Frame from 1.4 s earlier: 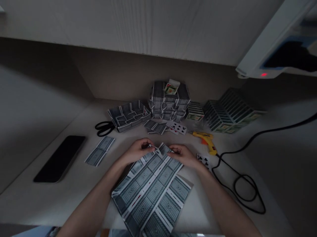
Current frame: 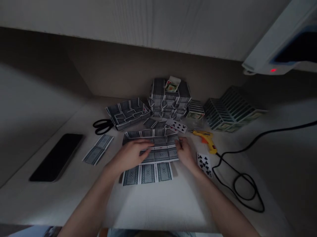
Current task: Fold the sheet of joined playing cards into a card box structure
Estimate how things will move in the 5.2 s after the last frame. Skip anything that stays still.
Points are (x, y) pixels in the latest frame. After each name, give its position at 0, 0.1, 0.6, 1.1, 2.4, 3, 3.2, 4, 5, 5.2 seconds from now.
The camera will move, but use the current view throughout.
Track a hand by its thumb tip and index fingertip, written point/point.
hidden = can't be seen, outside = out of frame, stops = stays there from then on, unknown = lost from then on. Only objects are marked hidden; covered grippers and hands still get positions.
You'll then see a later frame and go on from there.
sheet of joined playing cards: (150, 155) (149, 155) (149, 155) (150, 155) (147, 153) (147, 154) (147, 153) (148, 154) (147, 189) (150, 191)
left hand: (151, 151)/(156, 145) (155, 160)/(159, 149) (155, 166)/(161, 149) (154, 163)/(160, 150) (164, 157)/(164, 146) (161, 157)/(163, 147) (161, 157)/(163, 147) (162, 157)/(164, 147) (154, 155)/(160, 145) (158, 156)/(158, 152)
right hand: (177, 140)/(176, 139) (176, 140)/(175, 139) (176, 141)/(174, 141) (177, 141)/(176, 141) (172, 142)/(175, 132) (173, 165)/(172, 135) (174, 165)/(172, 136) (175, 150)/(179, 131) (169, 154)/(165, 150) (169, 154)/(165, 145)

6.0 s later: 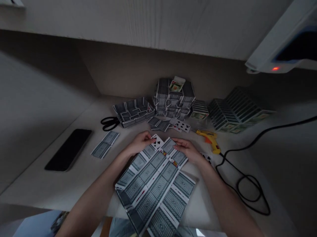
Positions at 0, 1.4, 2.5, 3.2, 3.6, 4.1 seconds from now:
sheet of joined playing cards: (154, 184) (156, 190) (154, 189) (151, 185) (156, 178) (158, 177)
left hand: (157, 140)/(151, 141) (160, 148)/(159, 151) (159, 145)/(163, 146) (154, 140)/(157, 139) (150, 136)/(152, 134) (151, 135)/(156, 131)
right hand: (174, 148)/(169, 140) (173, 150)/(166, 146) (171, 150)/(167, 146) (178, 140)/(173, 139) (169, 151)/(173, 132) (169, 150)/(172, 134)

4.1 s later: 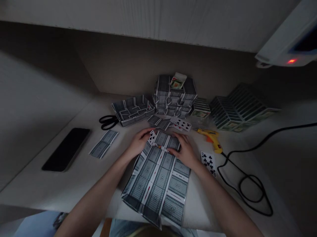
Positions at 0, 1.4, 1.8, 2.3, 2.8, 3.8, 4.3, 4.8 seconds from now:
sheet of joined playing cards: (158, 177) (159, 176) (161, 179) (163, 182) (164, 185) (164, 187) (162, 184) (163, 184)
left hand: (150, 134)/(156, 130) (152, 134)/(157, 129) (154, 132)/(158, 130) (157, 135)/(160, 133) (159, 138)/(159, 138) (160, 140)/(159, 139) (159, 138)/(162, 137) (159, 139)/(164, 138)
right hand: (170, 149)/(173, 133) (171, 147)/(174, 133) (173, 145)/(178, 133) (175, 146)/(174, 137) (174, 147)/(172, 140) (173, 148)/(172, 141) (175, 145)/(174, 139) (175, 146)/(175, 139)

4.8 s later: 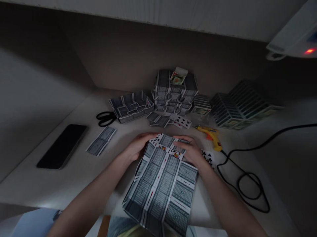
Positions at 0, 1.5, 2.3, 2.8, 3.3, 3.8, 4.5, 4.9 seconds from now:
sheet of joined playing cards: (161, 182) (158, 187) (153, 163) (154, 148) (152, 150) (152, 150) (151, 158) (144, 181)
left hand: (158, 136)/(163, 135) (161, 140)/(163, 138) (130, 114)/(147, 124) (138, 135)/(142, 123) (137, 135)/(142, 126) (135, 135)/(141, 126) (136, 141)/(143, 132) (143, 152)/(154, 139)
right hand: (175, 143)/(174, 137) (182, 134)/(172, 140) (181, 139)/(178, 132) (184, 136)/(182, 130) (181, 137)/(180, 132) (181, 138)/(181, 131) (179, 138)/(179, 131) (174, 148)/(169, 138)

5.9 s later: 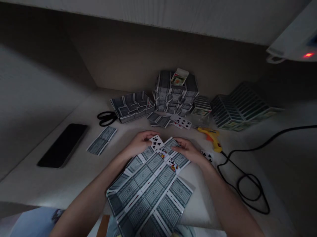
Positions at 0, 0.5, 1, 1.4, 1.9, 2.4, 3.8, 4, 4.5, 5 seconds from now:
left hand: (154, 145)/(161, 135) (151, 145)/(159, 134) (151, 144)/(158, 135) (150, 145)/(158, 135) (150, 144)/(157, 135) (149, 144)/(157, 136) (158, 141)/(157, 139) (158, 141)/(157, 139) (159, 143)/(161, 141) (161, 141)/(164, 147)

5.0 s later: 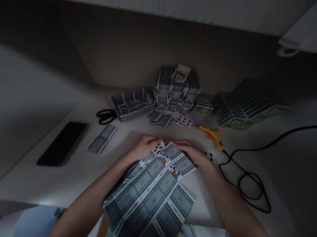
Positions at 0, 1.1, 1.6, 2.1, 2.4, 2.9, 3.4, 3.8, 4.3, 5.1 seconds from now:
sheet of joined playing cards: (149, 191) (150, 189) (151, 189) (151, 190) (151, 190) (151, 190) (151, 190) (149, 190) (148, 190) (143, 178)
left hand: (162, 140)/(165, 146) (165, 142)/(162, 141) (165, 141)/(162, 147) (167, 144)/(160, 149) (167, 143)/(161, 149) (167, 144)/(163, 147) (165, 145)/(164, 146) (165, 143)/(167, 143) (164, 143)/(167, 145) (148, 128)/(152, 129)

